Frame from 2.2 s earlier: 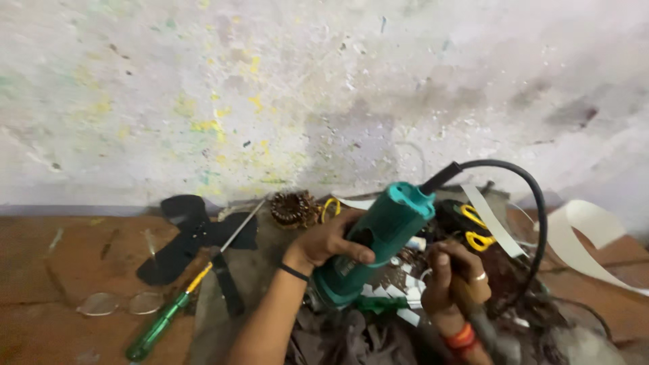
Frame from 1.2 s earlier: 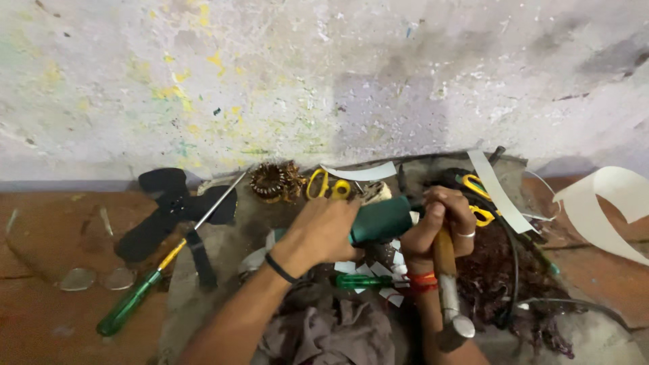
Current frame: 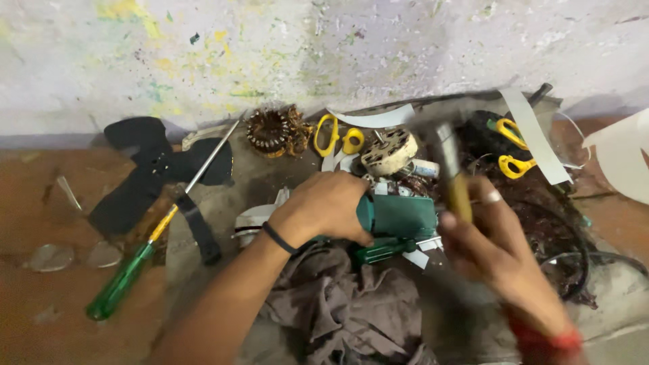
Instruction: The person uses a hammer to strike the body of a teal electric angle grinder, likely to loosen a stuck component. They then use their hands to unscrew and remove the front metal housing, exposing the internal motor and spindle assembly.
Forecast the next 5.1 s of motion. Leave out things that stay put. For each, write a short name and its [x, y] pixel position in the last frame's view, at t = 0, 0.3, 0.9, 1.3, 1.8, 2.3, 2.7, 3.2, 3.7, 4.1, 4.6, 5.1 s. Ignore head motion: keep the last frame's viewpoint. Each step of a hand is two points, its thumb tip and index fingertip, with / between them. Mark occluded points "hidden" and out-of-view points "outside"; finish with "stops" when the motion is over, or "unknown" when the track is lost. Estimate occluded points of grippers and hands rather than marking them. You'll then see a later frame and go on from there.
wooden-handled hammer: [458, 193] [439, 249] [449, 249] [504, 270] [476, 270] [468, 270] [481, 270] [481, 275] [438, 280] [414, 280] [419, 277] [377, 294]
silver gear housing cover with spindle: [250, 237] [253, 237] [249, 237] [251, 238] [246, 242] [246, 239] [243, 239] [239, 240] [243, 241] [239, 254] [239, 254] [239, 249]
left hand: [364, 246]/[354, 207] [362, 247]/[360, 200] [366, 245]/[355, 207] [365, 246]/[356, 209] [360, 249]/[353, 209] [363, 246]/[352, 209] [361, 245]/[352, 208] [360, 252]/[366, 198] [350, 234]/[359, 198] [296, 207]/[293, 130] [243, 237]/[236, 186] [230, 231]/[241, 201]
right hand: [446, 219]/[445, 197] [450, 290]/[435, 228] [460, 274]/[458, 230] [508, 285]/[505, 254] [485, 286]/[483, 256] [478, 284]/[476, 255] [473, 286]/[469, 255] [468, 293]/[488, 261] [430, 304]/[444, 270] [417, 307]/[420, 274] [419, 301]/[423, 269] [393, 326]/[360, 294]

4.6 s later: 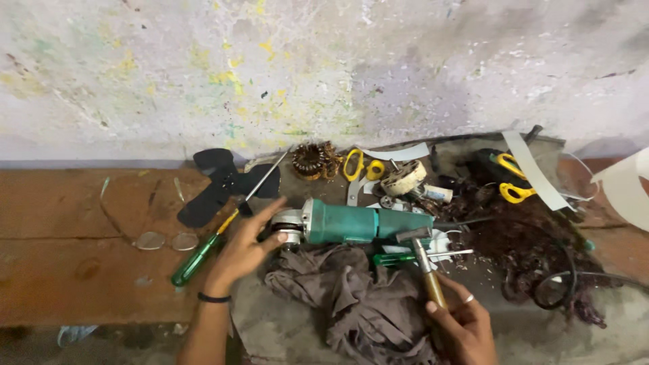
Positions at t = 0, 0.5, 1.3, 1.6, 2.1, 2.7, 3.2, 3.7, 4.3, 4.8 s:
teal angle grinder: [355, 224] [355, 224] [356, 222] [354, 229] [358, 213] [366, 210] [369, 215] [370, 212] [361, 215] [360, 216]
wooden-handled hammer: [433, 286] [391, 289] stops
silver gear housing cover with spindle: [287, 236] [286, 234] [294, 233] [293, 224] [290, 221] [290, 224] [271, 183] [302, 191] [297, 199] [298, 201]
left hand: [287, 236]/[284, 199] [278, 230]/[286, 211] [291, 238]/[277, 193] [287, 222]/[273, 187] [293, 230]/[259, 208] [295, 233]/[244, 198] [273, 190]/[229, 163] [298, 213]/[306, 168] [297, 216]/[312, 179] [300, 228]/[314, 191]
right hand: [430, 302]/[435, 277] [402, 310]/[375, 283] [350, 243]/[334, 201] [342, 229]/[338, 202] [345, 235]/[340, 188] [356, 235]/[342, 186] [345, 191]/[346, 163] [345, 191]/[346, 175] [342, 192]/[343, 182] [345, 193]/[346, 184]

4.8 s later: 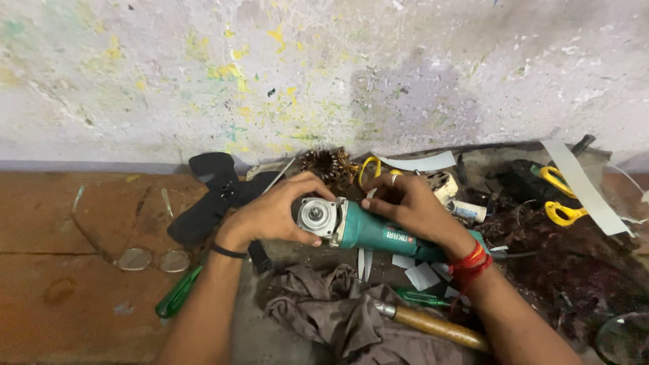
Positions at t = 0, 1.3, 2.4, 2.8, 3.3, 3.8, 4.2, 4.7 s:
teal angle grinder: [383, 232] [384, 234] [385, 232] [374, 230] [373, 233] [377, 249] stops
silver gear housing cover with spindle: [316, 216] [317, 215] [317, 212] [305, 211] [303, 215] [306, 241] [305, 233] [308, 229]
left hand: [314, 246]/[331, 202] [315, 244]/[327, 201] [318, 243]/[335, 202] [304, 242]/[319, 205] [305, 247]/[318, 208] [299, 273]/[319, 226] [302, 261]/[317, 219] [306, 255]/[320, 215]
right hand: [366, 205]/[367, 195] [366, 208]/[367, 199] [372, 198]/[368, 189] [428, 151]/[424, 150] [416, 158]/[411, 157] [405, 198]/[397, 168] [396, 203]/[394, 195] [401, 196]/[391, 186]

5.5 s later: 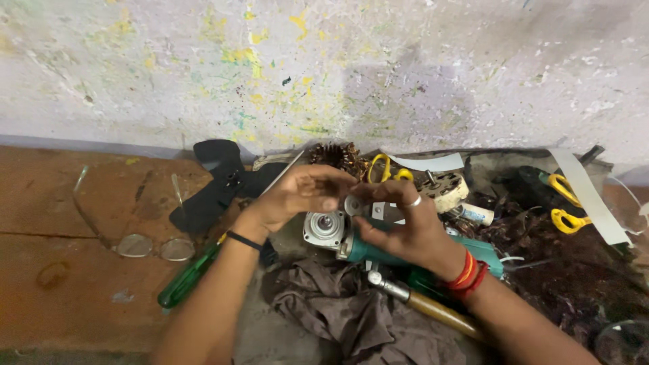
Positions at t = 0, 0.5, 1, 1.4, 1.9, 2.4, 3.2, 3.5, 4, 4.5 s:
round metal flange washer: [354, 205] [326, 216] [328, 224] [328, 224] [325, 222] [329, 229] [329, 218] [328, 219] [329, 218] hidden
round metal lock nut with holes: hidden hidden hidden hidden hidden hidden [370, 201] [370, 218] [372, 226] [332, 212]
left hand: [335, 207]/[352, 181] [320, 209]/[325, 200] [329, 222]/[332, 215] [327, 247]/[341, 225] [324, 241]/[338, 221] [327, 234]/[344, 212] [328, 247]/[350, 194] [324, 252]/[358, 208] [325, 251]/[359, 208] [325, 250]/[363, 199]
right hand: [356, 222]/[377, 192] [390, 188]/[403, 165] [410, 199]/[424, 169] [424, 203]/[439, 172] [417, 213]/[403, 204] [413, 206]/[413, 202] [377, 200]/[377, 195] [375, 201]/[372, 196] [381, 240]/[371, 217] [341, 228]/[327, 200]

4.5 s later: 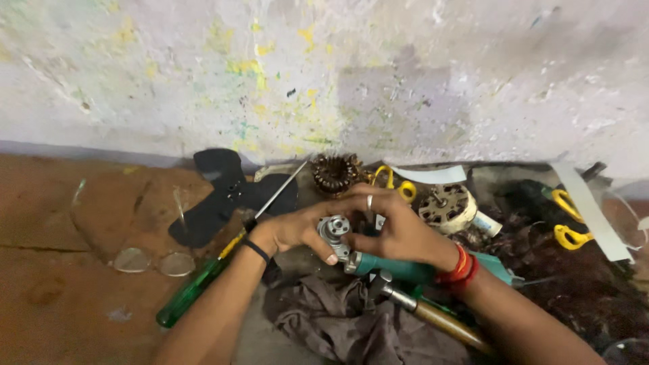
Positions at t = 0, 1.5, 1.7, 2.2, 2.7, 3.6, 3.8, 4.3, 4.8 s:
right hand: [347, 242]/[333, 213] [339, 252]/[338, 217] [343, 248]/[336, 221] [347, 252]/[339, 218] [367, 232]/[351, 221] [369, 233]/[349, 221] [364, 232]/[349, 223] stops

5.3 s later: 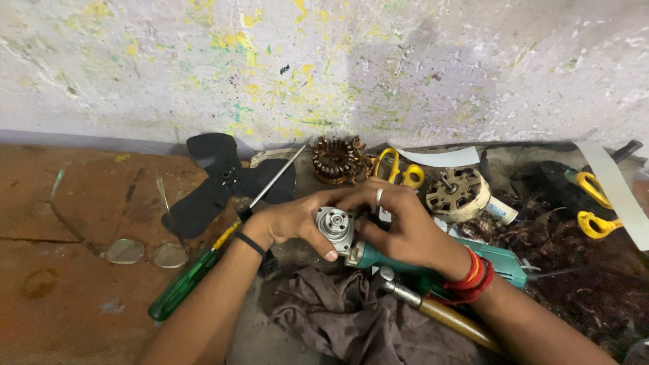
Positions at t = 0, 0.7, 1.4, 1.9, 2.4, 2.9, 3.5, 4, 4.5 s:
right hand: [362, 225]/[347, 209] [359, 233]/[347, 213] [357, 233]/[346, 167] [345, 242]/[343, 168] [346, 238]/[337, 172] [342, 240]/[338, 179] [345, 242]/[339, 172] [345, 241]/[336, 178] [347, 237]/[337, 182]

